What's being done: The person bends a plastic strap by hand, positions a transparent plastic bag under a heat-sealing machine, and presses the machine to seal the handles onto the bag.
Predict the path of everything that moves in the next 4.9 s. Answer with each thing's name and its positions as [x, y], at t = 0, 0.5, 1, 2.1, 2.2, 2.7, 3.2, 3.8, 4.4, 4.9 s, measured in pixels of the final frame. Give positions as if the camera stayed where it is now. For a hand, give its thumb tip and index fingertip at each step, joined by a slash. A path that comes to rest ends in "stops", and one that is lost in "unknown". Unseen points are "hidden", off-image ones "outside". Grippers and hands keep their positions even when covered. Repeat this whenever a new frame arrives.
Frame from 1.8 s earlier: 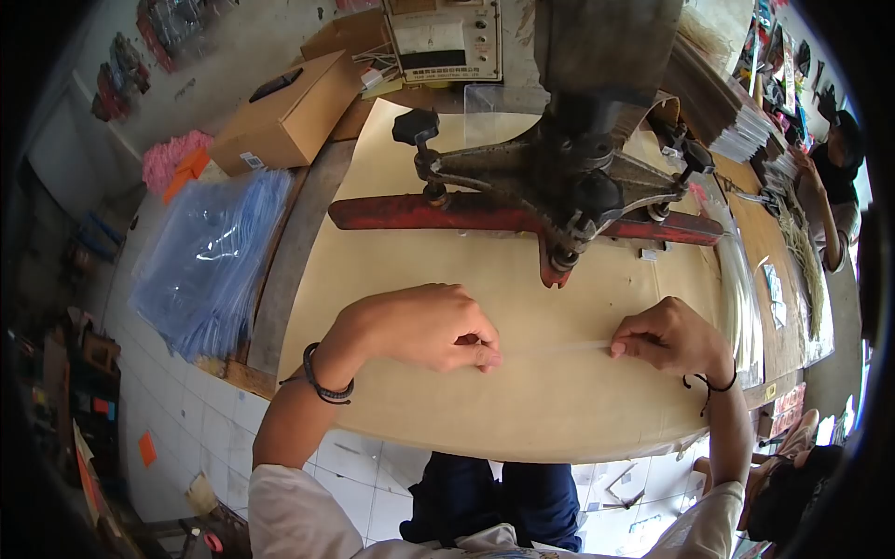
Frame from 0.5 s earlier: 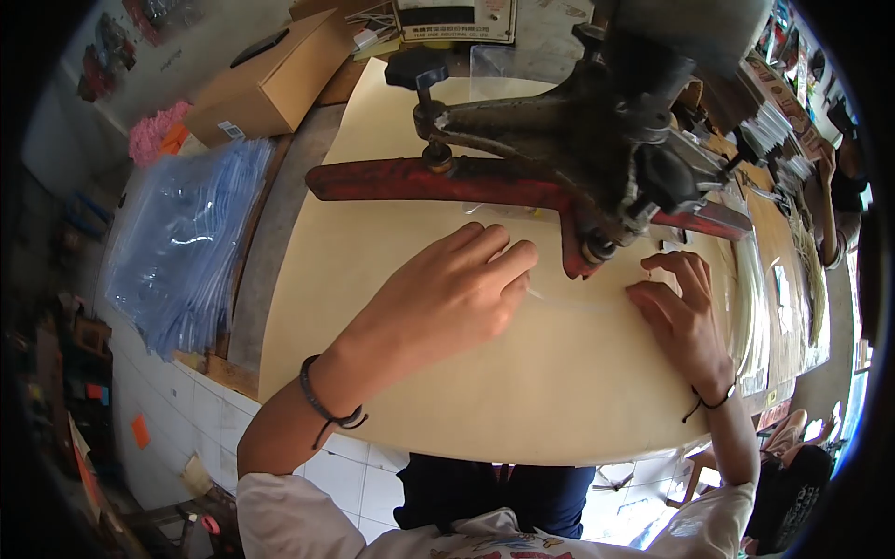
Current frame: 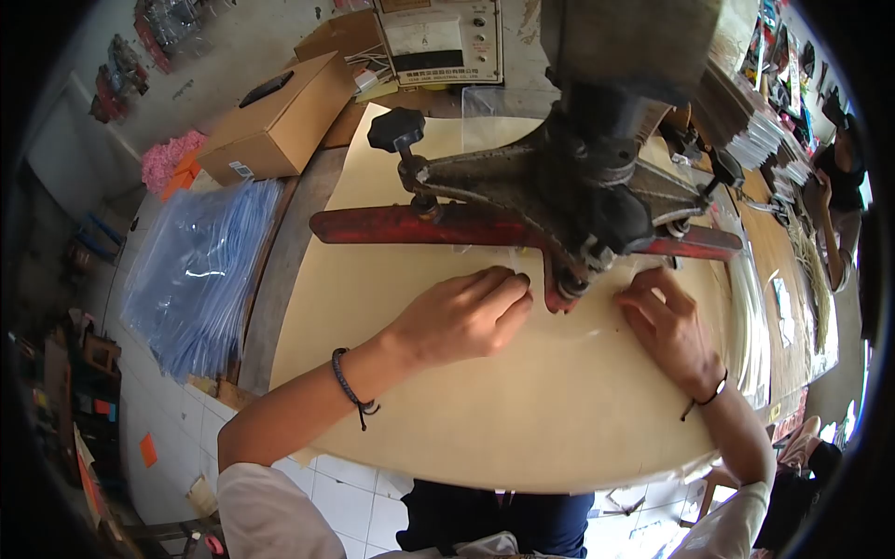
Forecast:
clear plastic handle strap: [576, 333] [576, 328] [579, 323] [579, 319] [580, 319] [588, 315] [589, 303] [590, 303] [588, 299] [587, 310]
left hand: [498, 303]/[515, 294] [504, 294]/[517, 288] [502, 287]/[513, 280] [488, 291]/[509, 265] [489, 290]/[507, 262] [479, 301]/[508, 257] [481, 297]/[510, 256] [478, 298]/[510, 254] [480, 305]/[511, 262] [526, 453]/[506, 431]
right hand: [631, 306]/[628, 297] [627, 311]/[619, 301] [627, 309]/[620, 299] [628, 314]/[624, 303] [627, 313]/[625, 302] [637, 309]/[637, 299] [634, 304]/[634, 295] [635, 304]/[634, 290] [637, 301]/[638, 293] [628, 383]/[627, 384]

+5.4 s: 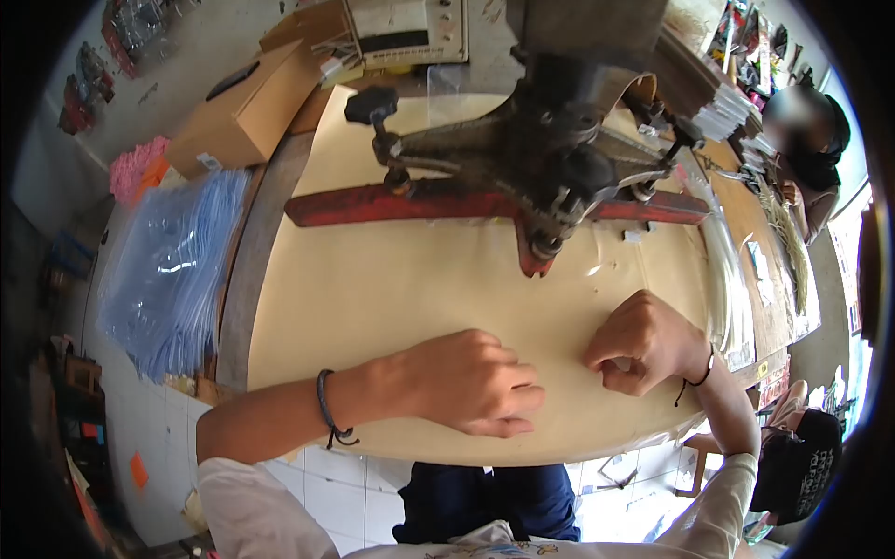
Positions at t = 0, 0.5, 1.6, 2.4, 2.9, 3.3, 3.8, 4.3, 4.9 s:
left hand: [523, 424]/[512, 398] [517, 426]/[521, 388] [516, 441]/[563, 386] [518, 437]/[563, 386] [520, 432]/[563, 388] [521, 433]/[560, 386] [529, 423]/[546, 384] [519, 418]/[480, 406] [524, 448]/[506, 411]
right hand: [607, 366]/[602, 368] [609, 364]/[602, 366] [605, 362]/[600, 363] [605, 361]/[601, 360] [608, 352]/[607, 352] [614, 342]/[613, 342] [627, 312]/[622, 314] [631, 306]/[626, 308] [541, 403]/[522, 352]

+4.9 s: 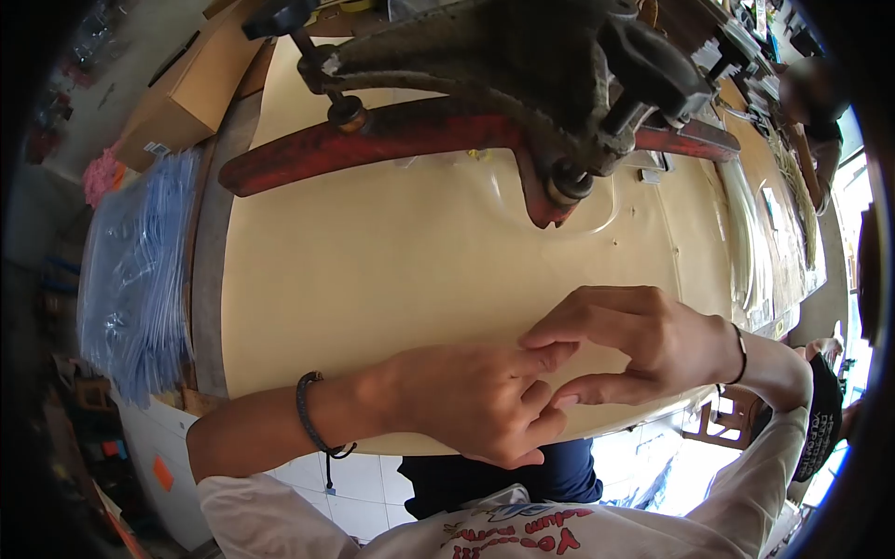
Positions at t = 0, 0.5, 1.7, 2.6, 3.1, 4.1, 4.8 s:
left hand: [541, 438]/[519, 400] [538, 418]/[508, 394] [539, 414]/[504, 398] [529, 398]/[513, 400] [537, 401]/[519, 390] [541, 393]/[525, 381] [562, 401]/[529, 404]
right hand: [563, 398]/[537, 338] [541, 368]/[523, 335] [544, 378]/[521, 343] [548, 372]/[526, 347] [555, 380]/[535, 353] [543, 383]/[537, 353] [538, 373]/[517, 342]

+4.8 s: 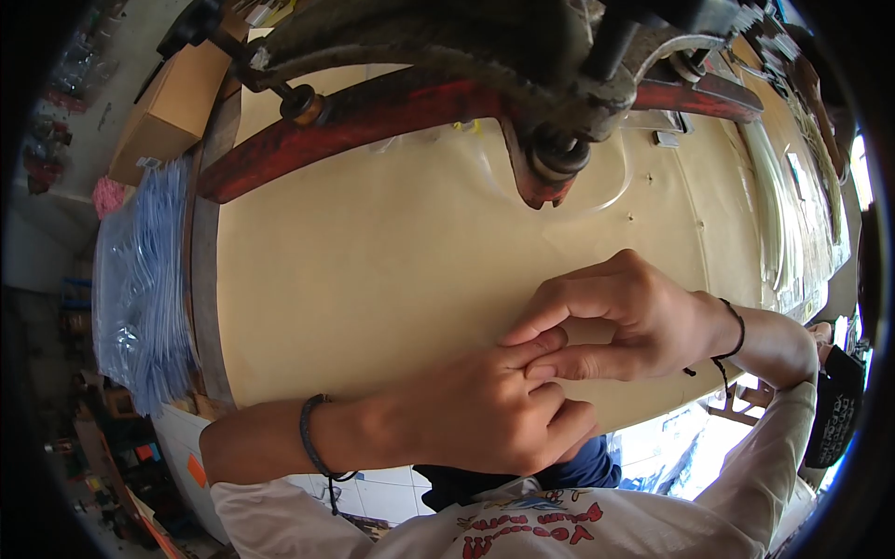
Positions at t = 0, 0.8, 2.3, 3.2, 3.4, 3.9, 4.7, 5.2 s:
left hand: [569, 405]/[531, 410] [592, 456]/[551, 450] [542, 358]/[510, 376] [520, 360]/[500, 370] [520, 361]/[498, 369] [544, 367]/[521, 362] [548, 381]/[509, 399] [550, 377]/[512, 395]
right hand: [538, 377]/[513, 343] [548, 377]/[529, 340] [555, 387]/[536, 341] [549, 375]/[532, 337] [548, 377]/[533, 335] [570, 351]/[532, 342] [566, 344]/[529, 350] [564, 344]/[529, 346]

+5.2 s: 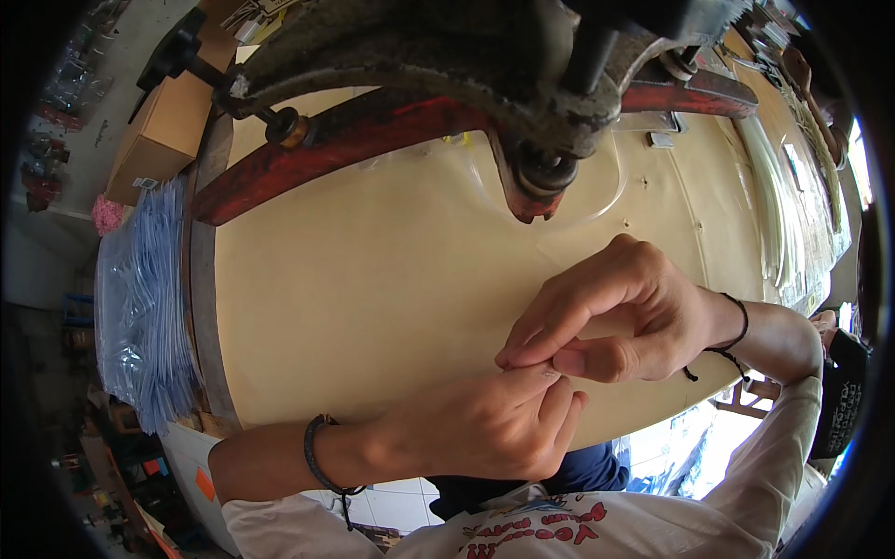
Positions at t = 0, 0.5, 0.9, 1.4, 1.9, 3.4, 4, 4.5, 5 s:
left hand: [549, 388]/[511, 408] [544, 387]/[514, 404] [555, 393]/[517, 391] [563, 394]/[513, 422] [533, 387]/[518, 395] [548, 387]/[514, 403] [535, 378]/[512, 391] [528, 377]/[509, 393] [543, 377]/[520, 383]
right hand: [560, 358]/[524, 362] [565, 373]/[536, 369] [563, 365]/[529, 362] [559, 357]/[523, 359] [556, 384]/[534, 363] [545, 380]/[532, 347] [542, 379]/[528, 342] [544, 380]/[529, 345] [540, 366]/[529, 325]

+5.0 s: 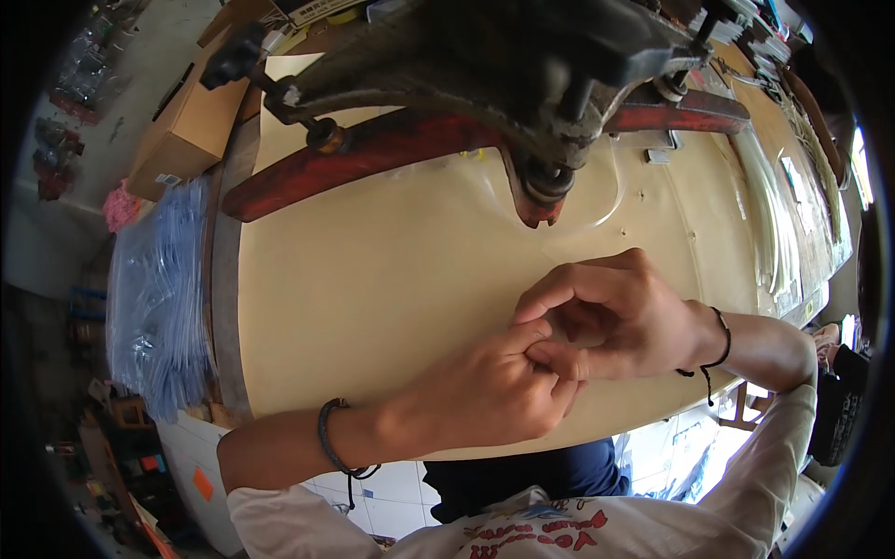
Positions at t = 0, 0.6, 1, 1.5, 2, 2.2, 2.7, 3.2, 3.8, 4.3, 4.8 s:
left hand: [545, 371]/[524, 375] [561, 378]/[523, 378] [566, 386]/[535, 373] [477, 458]/[462, 423] [400, 432]/[392, 427] [418, 426]/[398, 421] [423, 425]/[397, 430] [423, 430]/[399, 435] [426, 410]/[397, 413] [416, 403]/[393, 403] [420, 412]/[396, 412]
right hand: [542, 356]/[533, 319] [541, 334]/[527, 301] [536, 319]/[527, 290] [537, 361]/[517, 340] [584, 404]/[574, 383] [586, 405]/[575, 384] [589, 409]/[582, 393] [591, 400]/[586, 384] [607, 389]/[597, 373] [604, 382]/[595, 371] [607, 389]/[595, 379]

